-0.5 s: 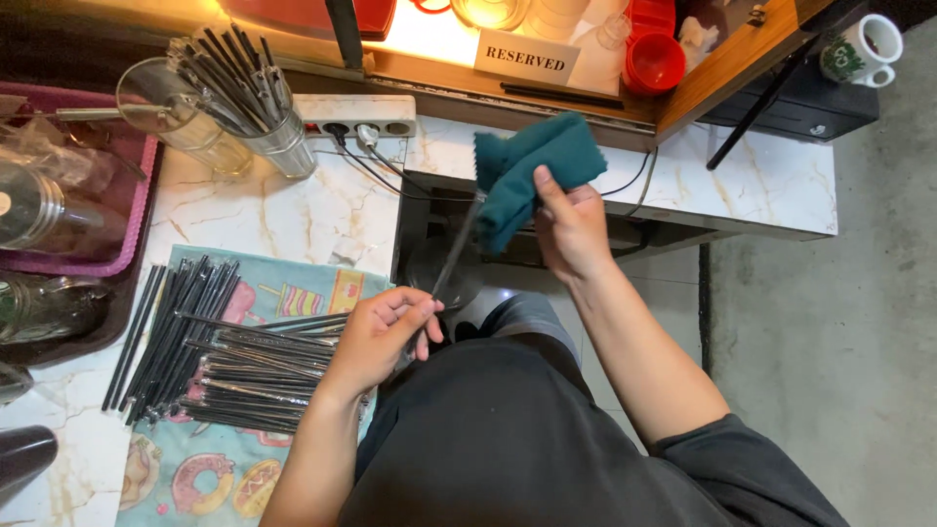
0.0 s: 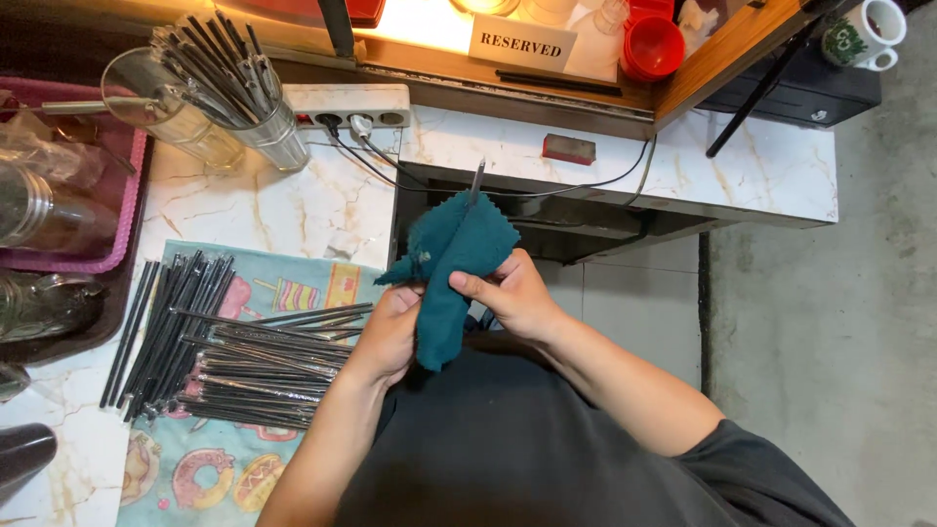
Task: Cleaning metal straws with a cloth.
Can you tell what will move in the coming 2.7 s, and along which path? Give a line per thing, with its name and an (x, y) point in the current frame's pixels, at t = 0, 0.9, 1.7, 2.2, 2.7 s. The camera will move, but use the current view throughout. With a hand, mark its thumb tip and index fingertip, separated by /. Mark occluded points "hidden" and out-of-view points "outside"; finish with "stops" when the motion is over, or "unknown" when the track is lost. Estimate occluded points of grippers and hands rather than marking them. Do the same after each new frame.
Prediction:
teal cleaning cloth: (455, 268) (460, 255) (555, 160) (469, 270) (451, 314)
dark metal straw: (452, 237) (456, 240) (442, 244) (450, 249) (401, 278)
left hand: (443, 294)/(459, 293) (436, 288)/(439, 282) (436, 297)/(429, 292) (436, 303)/(436, 295) (363, 253)/(373, 254)
right hand: (458, 281)/(449, 276) (481, 274)/(469, 259) (569, 172)/(556, 164) (475, 282)/(466, 276) (454, 331)/(458, 317)

